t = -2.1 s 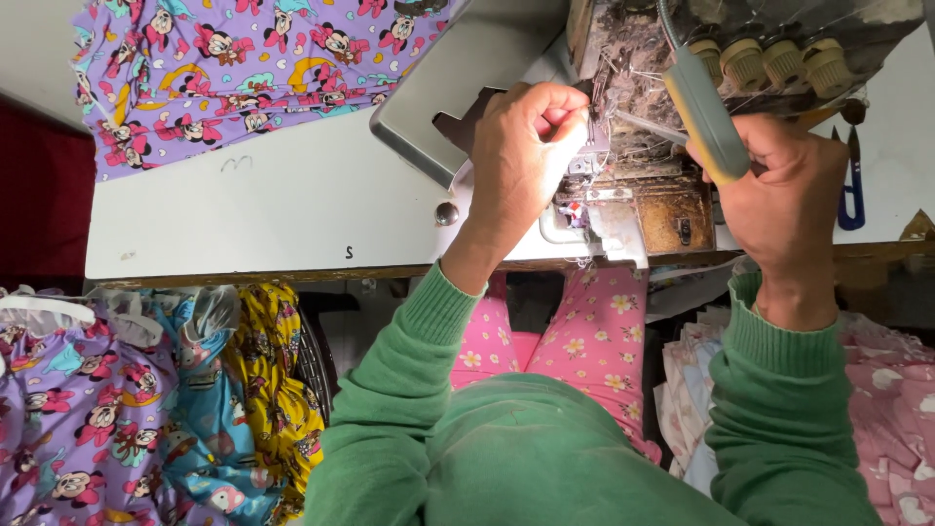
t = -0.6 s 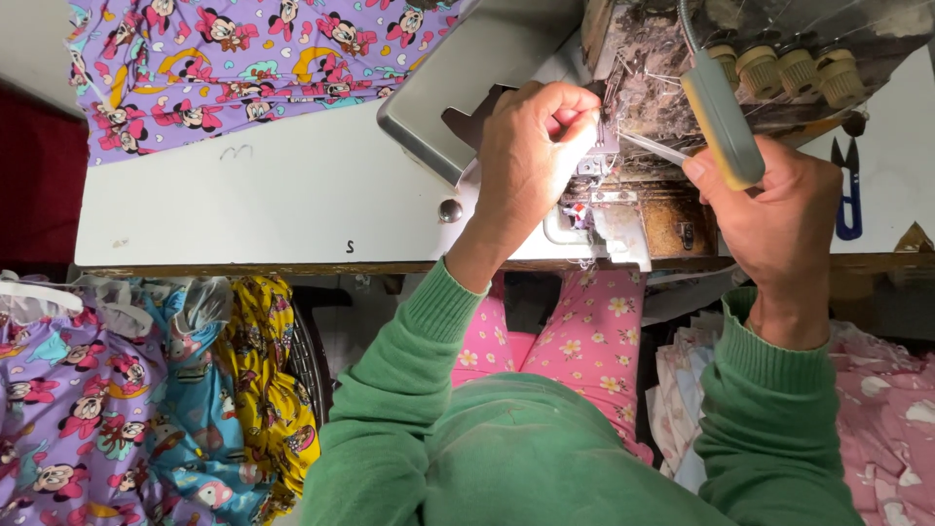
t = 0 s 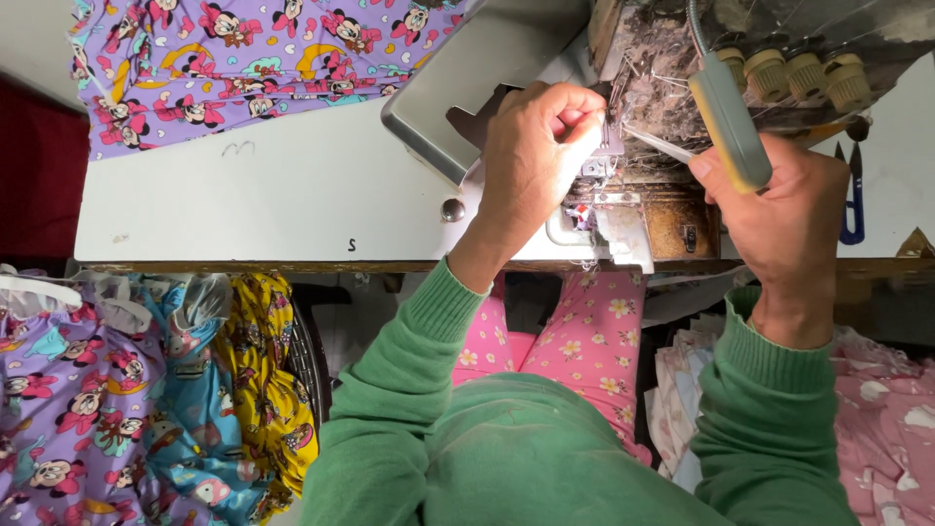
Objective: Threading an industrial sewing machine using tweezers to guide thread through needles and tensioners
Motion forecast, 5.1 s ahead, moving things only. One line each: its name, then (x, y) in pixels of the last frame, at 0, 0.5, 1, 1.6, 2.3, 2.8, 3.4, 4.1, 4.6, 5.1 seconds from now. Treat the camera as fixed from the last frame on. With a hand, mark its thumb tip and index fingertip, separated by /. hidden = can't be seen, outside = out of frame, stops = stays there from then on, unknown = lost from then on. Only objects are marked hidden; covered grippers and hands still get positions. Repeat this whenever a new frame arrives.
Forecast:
metal tweezers: (678, 153) (677, 143) (663, 136) (665, 134) (674, 135) (685, 131) (680, 130) (691, 139) (721, 239) hidden
left hand: (583, 124)/(593, 122) (583, 124)/(591, 126) (577, 126)/(586, 125) (583, 126)/(584, 139) (598, 139)/(595, 152) (602, 133)/(599, 149) (602, 127)/(597, 152) (583, 137)/(588, 140) (579, 122)/(574, 118) (571, 117)/(583, 118)
right hand: (698, 160)/(713, 171) (694, 145)/(717, 170) (678, 138)/(688, 151) (679, 133)/(693, 147) (688, 137)/(711, 151) (688, 138)/(741, 170) (690, 134)/(746, 170) (706, 151)/(749, 183) (736, 244)/(737, 231) outside/(925, 99)

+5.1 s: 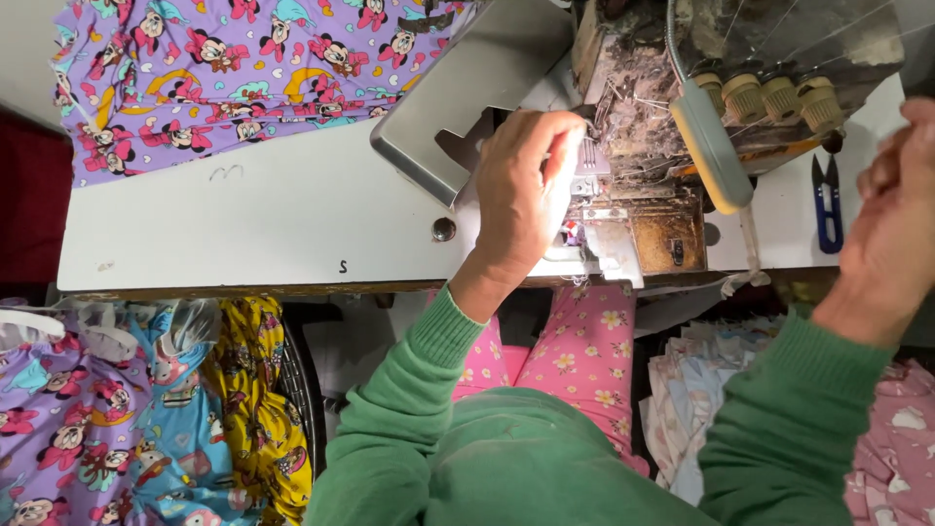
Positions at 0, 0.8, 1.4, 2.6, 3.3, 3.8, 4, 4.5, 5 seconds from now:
white sewing thread: (590, 126) (542, 167) (537, 183) (535, 188) (534, 199) (534, 209) (534, 208) (525, 205) (516, 205)
left hand: (562, 140)/(575, 141) (473, 231)/(500, 216) (480, 236)/(496, 237) (481, 241)/(496, 245) (471, 250)/(488, 259) (460, 261)/(492, 266) (454, 267)/(493, 264) (467, 258)/(487, 259) (461, 277)/(483, 274)
right hand: (920, 126)/(899, 118) (810, 88)/(814, 68) (818, 107)/(818, 110) (820, 98)/(832, 96) (819, 110)/(838, 98) (821, 97)/(828, 83) (827, 94)/(830, 91) (830, 103)/(845, 121) (841, 274)/(793, 309)

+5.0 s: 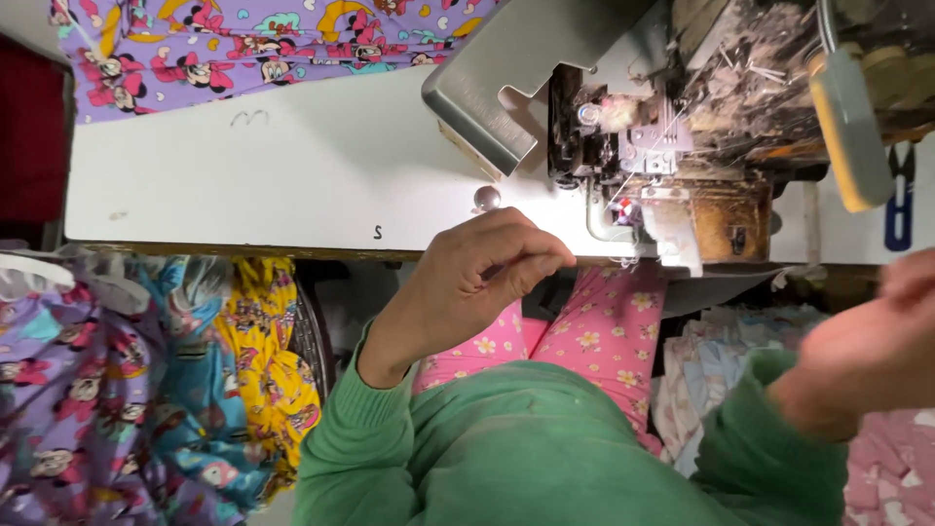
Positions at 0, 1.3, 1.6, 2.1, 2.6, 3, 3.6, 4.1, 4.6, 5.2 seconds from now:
metal tweezers: hidden (741, 232) (754, 196) (749, 244) (754, 240) (753, 235) (750, 234) (758, 254) (699, 221) (710, 203)
white sewing thread: (625, 184) (675, 178) (700, 155) (738, 169) (744, 161) (725, 162) (733, 168) (717, 168) (707, 152) (704, 138)
left hand: (551, 263)/(572, 260) (628, 240)/(640, 227) (675, 214)/(692, 198) (677, 195)/(672, 197) (698, 178)/(642, 200) (688, 191)/(692, 143) (702, 203)/(692, 192) (693, 155)/(684, 162) (688, 144)/(673, 164) (684, 127)/(682, 147)
right hand: outside/(890, 315) (662, 241)/(664, 248) (691, 231)/(677, 198) (694, 219)/(702, 204) (700, 215)/(705, 225) (692, 211)/(706, 222) (692, 207)/(706, 222) (733, 231)/(750, 206) (703, 239)/(707, 228) (713, 218)/(714, 224)

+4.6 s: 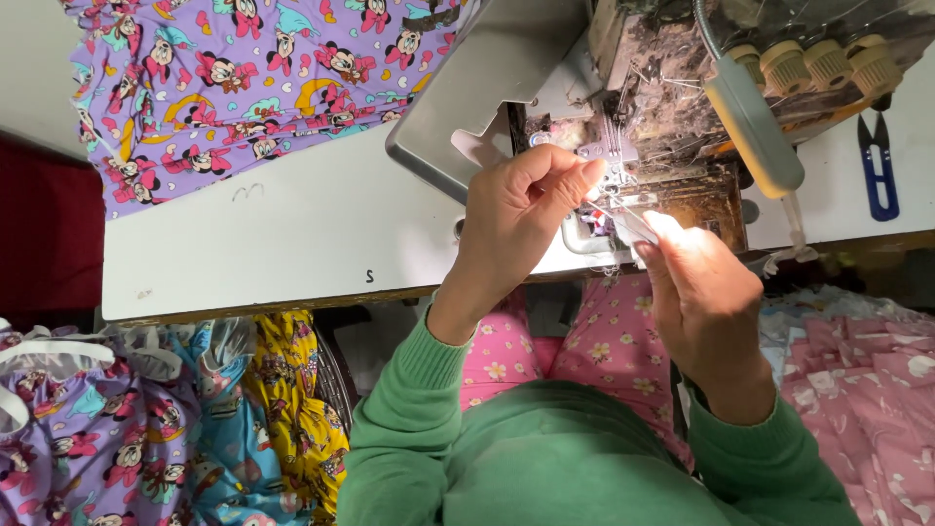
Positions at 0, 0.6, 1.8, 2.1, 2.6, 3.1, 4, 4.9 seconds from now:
metal tweezers: (637, 231) (644, 213) (634, 165) stops
white sewing thread: (614, 172) (609, 161) (616, 121) (618, 121) (615, 121) (618, 113) stops
left hand: (593, 169)/(590, 187) (586, 156)/(597, 169) (605, 142)/(602, 109) (605, 140)/(601, 109) (607, 143)/(597, 110) (604, 118)/(610, 100) (606, 115)/(610, 117) (602, 112)/(609, 121)
right hand: (641, 247)/(648, 236) (647, 226)/(654, 231) (641, 191)/(623, 202) (642, 190)/(626, 205) (638, 186)/(625, 206) (641, 184)/(654, 254) (640, 183)/(659, 247) (641, 184)/(658, 243)

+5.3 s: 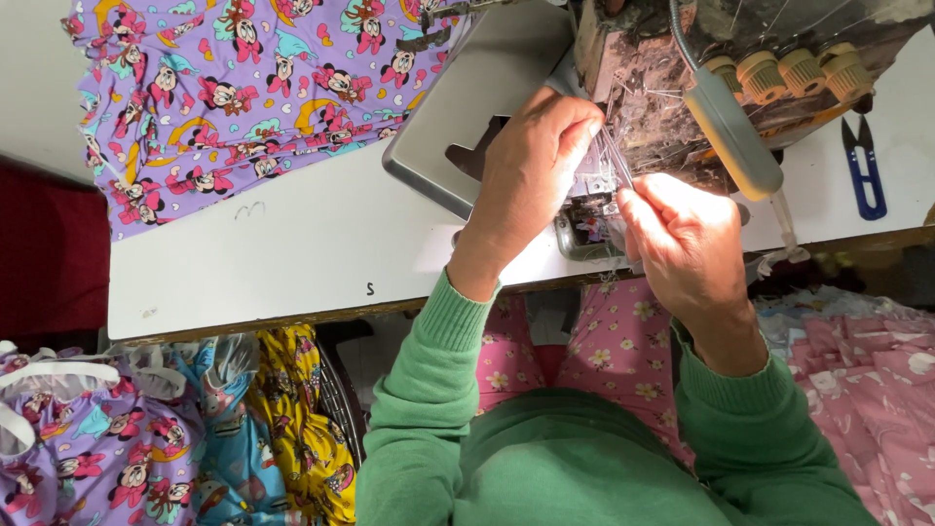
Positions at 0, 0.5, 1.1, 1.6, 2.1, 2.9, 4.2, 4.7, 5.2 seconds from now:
metal tweezers: (619, 168) (620, 171) (646, 215) (627, 229) (593, 208) hidden hidden hidden hidden
white sewing thread: (603, 123) (602, 124) (595, 141) (563, 135) (502, 141) (471, 131) (484, 118) (510, 104) (528, 99)
left hand: (589, 124)/(594, 131) (579, 134)/(583, 141) (545, 135)/(544, 149) (502, 152)/(505, 161) (486, 121)/(466, 150) (447, 135)/(453, 136) (458, 119)/(450, 143) (469, 99)/(476, 120) (478, 95)/(493, 98)
right hand: (628, 191)/(646, 248) (627, 197)/(652, 251) (649, 240)/(690, 291) (630, 253)/(629, 261) (588, 231)/(597, 237) (733, 95)/(759, 56) (792, 44)/(755, 58) (876, 50)/(829, 103) (855, 45)/(853, 94)

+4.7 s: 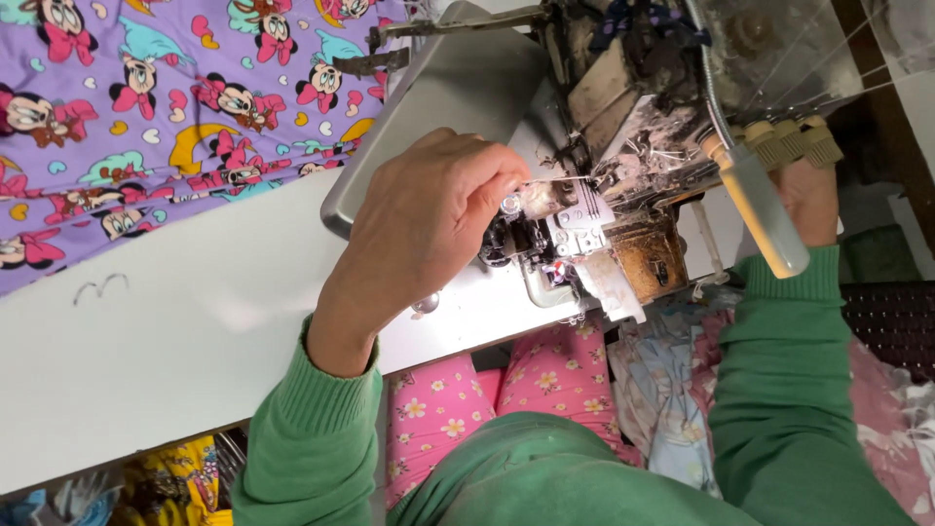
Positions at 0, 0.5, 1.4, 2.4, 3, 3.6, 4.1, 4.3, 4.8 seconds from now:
metal tweezers: hidden hidden hidden (688, 301) hidden hidden hidden (858, 228) (641, 329)
white sewing thread: (558, 180) (573, 171) (588, 182) (608, 209) (605, 212) (601, 210) (604, 217) (599, 221) (628, 216)
left hand: (504, 171)/(507, 194) (507, 162)/(528, 167) (503, 177)/(539, 183) (536, 213)/(567, 224) (530, 212)/(554, 224) (515, 208)/(553, 220) (506, 207)/(559, 228) (492, 210)/(560, 230) (563, 238)/(598, 213)
right hand: (827, 116)/(782, 157) (793, 104)/(787, 146) (780, 131)/(801, 144) (700, 337)/(691, 297) (886, 151)/(840, 143) (798, 104)/(808, 122) (812, 155)/(825, 151) (816, 238)/(817, 249) (645, 357)/(650, 348)

